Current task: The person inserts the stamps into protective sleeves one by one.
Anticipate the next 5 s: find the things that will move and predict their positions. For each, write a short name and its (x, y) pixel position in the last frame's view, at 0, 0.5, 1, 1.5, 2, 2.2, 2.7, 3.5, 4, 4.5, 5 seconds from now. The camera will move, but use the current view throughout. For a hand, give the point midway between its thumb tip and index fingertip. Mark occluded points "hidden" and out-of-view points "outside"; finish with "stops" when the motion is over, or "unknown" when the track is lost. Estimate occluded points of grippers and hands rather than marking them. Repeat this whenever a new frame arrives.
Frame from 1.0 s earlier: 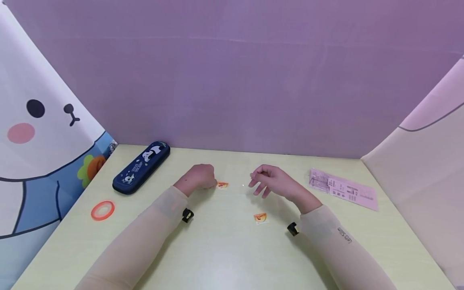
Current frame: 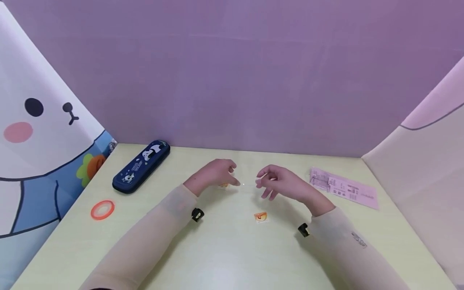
orange and white stamp: (261, 217) (261, 217) (261, 217) (260, 218) (261, 217) (261, 217) (261, 216) (263, 214) (260, 199) (260, 192) (259, 178)
clear plastic sleeve: (247, 186) (247, 186) (247, 186) (250, 188) (251, 189) (251, 190) (251, 191) (245, 192) (241, 183) (242, 176) (246, 171)
left hand: (237, 176) (244, 187) (245, 190) (245, 191) (245, 193) (245, 193) (245, 195) (238, 193) (236, 184) (237, 177) (240, 172)
right hand: (258, 181) (261, 204) (262, 216) (263, 217) (265, 219) (265, 218) (264, 218) (265, 215) (264, 198) (262, 191) (259, 181)

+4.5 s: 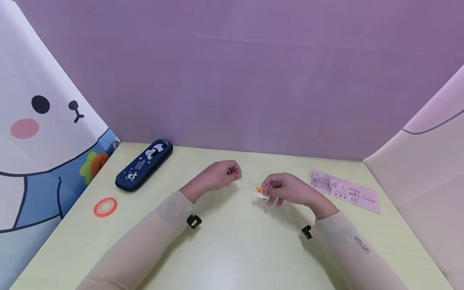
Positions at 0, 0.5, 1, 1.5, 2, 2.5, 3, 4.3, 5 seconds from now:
orange and white stamp: (261, 193) (260, 179) (265, 169) (264, 167) (264, 167) (263, 168) (263, 168) (263, 170) (261, 173)
clear plastic sleeve: (244, 176) (248, 172) (250, 171) (251, 171) (252, 171) stops
left hand: (239, 177) (242, 173) (244, 170) (245, 170) (246, 170) (246, 171) stops
right hand: (263, 192) (261, 181) (264, 172) (264, 169) (264, 170) (264, 171) (264, 171) (264, 173) (263, 176)

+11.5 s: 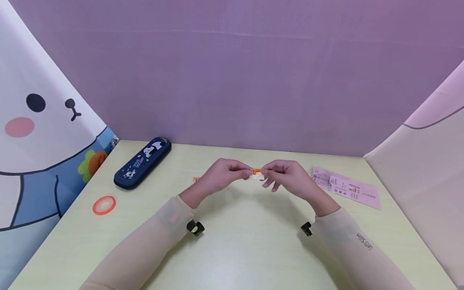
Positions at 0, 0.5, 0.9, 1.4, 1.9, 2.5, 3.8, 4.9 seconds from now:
right hand: (261, 174) (260, 174) (260, 174) (263, 171) (263, 171) (264, 171) (263, 171) (267, 167)

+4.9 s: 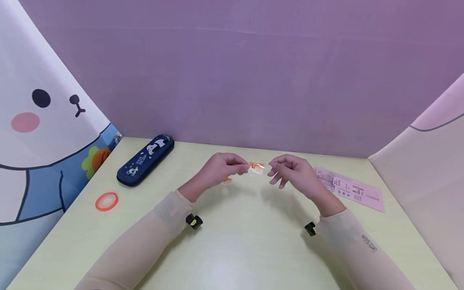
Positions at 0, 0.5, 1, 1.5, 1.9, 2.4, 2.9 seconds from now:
orange and white stamp: (257, 168) (254, 167) (251, 176) (253, 182) stops
clear plastic sleeve: (256, 168) (253, 167) (250, 176) (252, 182) stops
left hand: (247, 168) (245, 169) (243, 178) (239, 184) (238, 185) (237, 184) (246, 178)

